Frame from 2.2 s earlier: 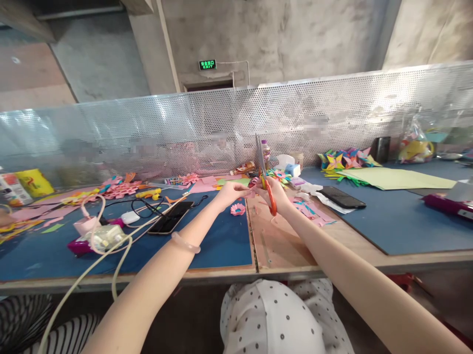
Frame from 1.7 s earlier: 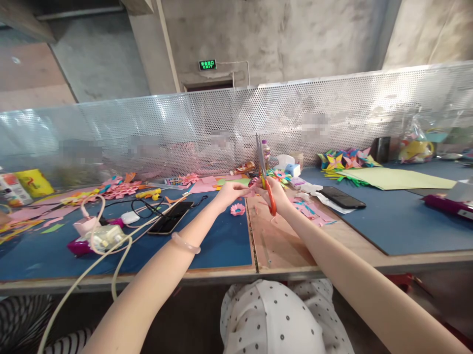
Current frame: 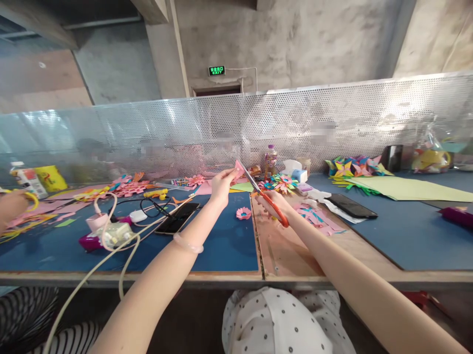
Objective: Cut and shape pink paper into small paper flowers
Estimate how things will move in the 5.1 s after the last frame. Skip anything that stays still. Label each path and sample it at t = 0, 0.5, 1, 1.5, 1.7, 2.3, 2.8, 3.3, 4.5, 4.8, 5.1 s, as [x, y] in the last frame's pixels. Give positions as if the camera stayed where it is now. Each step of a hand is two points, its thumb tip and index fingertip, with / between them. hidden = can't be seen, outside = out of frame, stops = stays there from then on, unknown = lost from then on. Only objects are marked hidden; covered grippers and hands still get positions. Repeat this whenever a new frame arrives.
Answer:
red and yellow scissors: [263, 195] [263, 195] [262, 194] [262, 195] [262, 195] [262, 196] [262, 194] [273, 186] [271, 190] [265, 191] [260, 195]
small pink paper piece: [239, 170] [238, 171] [238, 171] [238, 172] [237, 172] [237, 174] [239, 178] [254, 189] [245, 180] [231, 168] [230, 164]
left hand: [238, 171]/[238, 170] [238, 171]/[239, 170] [238, 173]/[239, 172] [237, 173]/[238, 173] [237, 173]/[237, 173] [237, 175]/[237, 175] [240, 179]/[238, 176] [257, 188]/[255, 186] [247, 182]/[244, 181] [233, 169]/[229, 170] [231, 166]/[226, 168]
right hand: [258, 199]/[260, 206] [260, 200]/[264, 206] [259, 200]/[265, 207] [259, 200]/[264, 208] [258, 200]/[264, 209] [259, 201]/[267, 209] [257, 196]/[265, 205] [261, 188]/[267, 197] [260, 188]/[263, 195] [259, 191]/[261, 200] [254, 198]/[260, 208]

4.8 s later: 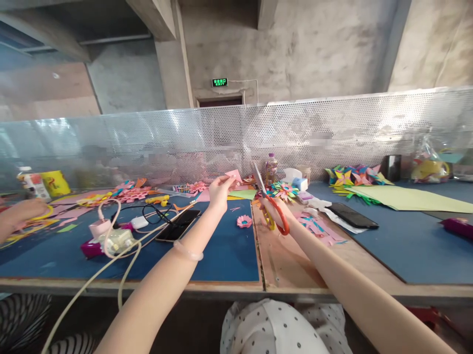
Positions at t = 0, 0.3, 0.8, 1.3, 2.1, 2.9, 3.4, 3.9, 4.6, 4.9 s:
red and yellow scissors: [267, 200] [261, 204] [260, 205] [260, 206] [260, 207] [259, 207] [260, 206] [265, 208] [266, 222] [266, 222]
small pink paper piece: [234, 177] [232, 173] [235, 173] [236, 174] [235, 175] [234, 176] [234, 178] [239, 179] [253, 191] [256, 192]
left hand: [235, 177]/[231, 178] [233, 174]/[229, 177] [236, 175]/[232, 176] [237, 175]/[234, 178] [237, 176]/[235, 177] [237, 178]/[235, 178] [236, 179]/[234, 178] [241, 180]/[237, 180] [254, 191]/[252, 192] [256, 194]/[255, 194]
right hand: [261, 200]/[263, 208] [256, 207]/[261, 216] [255, 207]/[261, 216] [257, 208]/[263, 216] [258, 210]/[265, 218] [257, 210]/[264, 219] [258, 206]/[265, 217] [265, 208]/[272, 209] [262, 196]/[262, 207] [262, 194]/[259, 202]

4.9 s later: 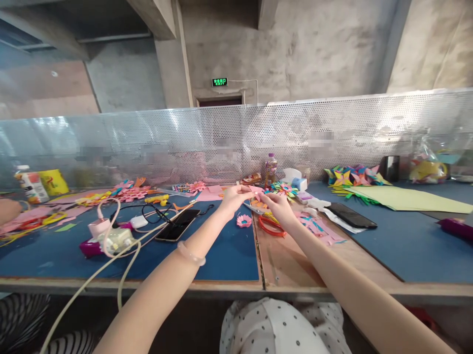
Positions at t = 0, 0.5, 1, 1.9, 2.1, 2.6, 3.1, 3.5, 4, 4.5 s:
left hand: [256, 193]/[255, 194] [256, 194]/[254, 193] [259, 192]/[257, 191] [255, 191]/[255, 188] [252, 193]/[252, 190] [233, 208]/[227, 211] [256, 196]/[256, 195] [257, 196]/[258, 197] [259, 196]/[259, 197] [257, 196]/[258, 202]
right hand: [262, 194]/[258, 201] [259, 199]/[258, 204] [267, 196]/[263, 199] [266, 197]/[265, 201] [263, 199]/[262, 202] [260, 199]/[260, 206] [257, 201]/[256, 203] [261, 201]/[259, 194] stops

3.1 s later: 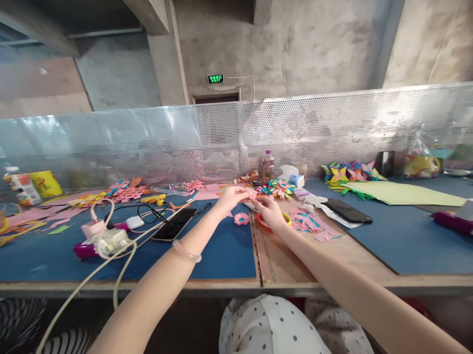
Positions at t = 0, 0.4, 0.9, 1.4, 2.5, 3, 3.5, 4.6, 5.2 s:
small pink paper piece: [251, 194] [252, 195] [252, 196] [252, 198] [257, 200] stops
left hand: [253, 194]/[253, 193] [254, 194]/[255, 194] [255, 194]/[256, 194] [254, 193]/[254, 199] [258, 200]/[259, 197] [259, 201]/[258, 197] [259, 201]/[259, 198] [257, 204]/[258, 201] [259, 205]/[259, 205]
right hand: [253, 199]/[253, 201] [258, 198]/[255, 191] [256, 199]/[252, 195] [258, 197]/[251, 197] [260, 195]/[260, 199] stops

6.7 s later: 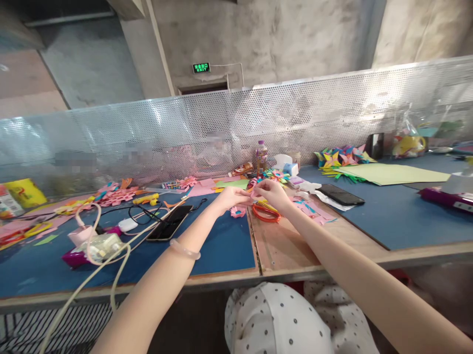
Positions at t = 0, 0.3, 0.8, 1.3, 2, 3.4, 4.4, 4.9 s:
left hand: [255, 200]/[255, 197] [254, 199]/[254, 197] [255, 195]/[252, 195] [255, 197]/[253, 194] [254, 196]/[253, 193] [254, 199]/[253, 197] [252, 189]/[254, 190] [254, 192]/[255, 193]

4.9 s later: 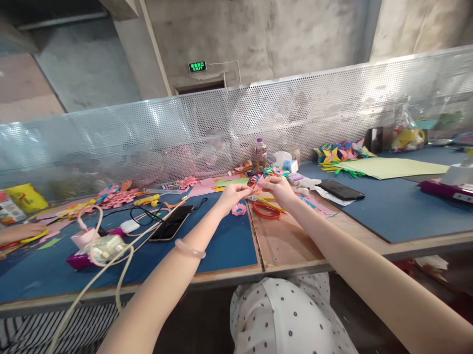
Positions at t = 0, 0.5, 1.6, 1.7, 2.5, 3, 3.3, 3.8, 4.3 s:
small pink paper piece: [256, 188] [256, 188] [254, 190] [253, 190] [252, 191] [252, 190] [252, 189] [251, 190] [247, 191]
right hand: [260, 183]/[260, 186] [260, 182]/[260, 186] [257, 185]/[258, 189] [257, 185]/[257, 189] [254, 187]/[254, 193] [255, 185]/[254, 190] [256, 185]/[258, 193] [255, 192]/[256, 193] [252, 195]/[251, 194]

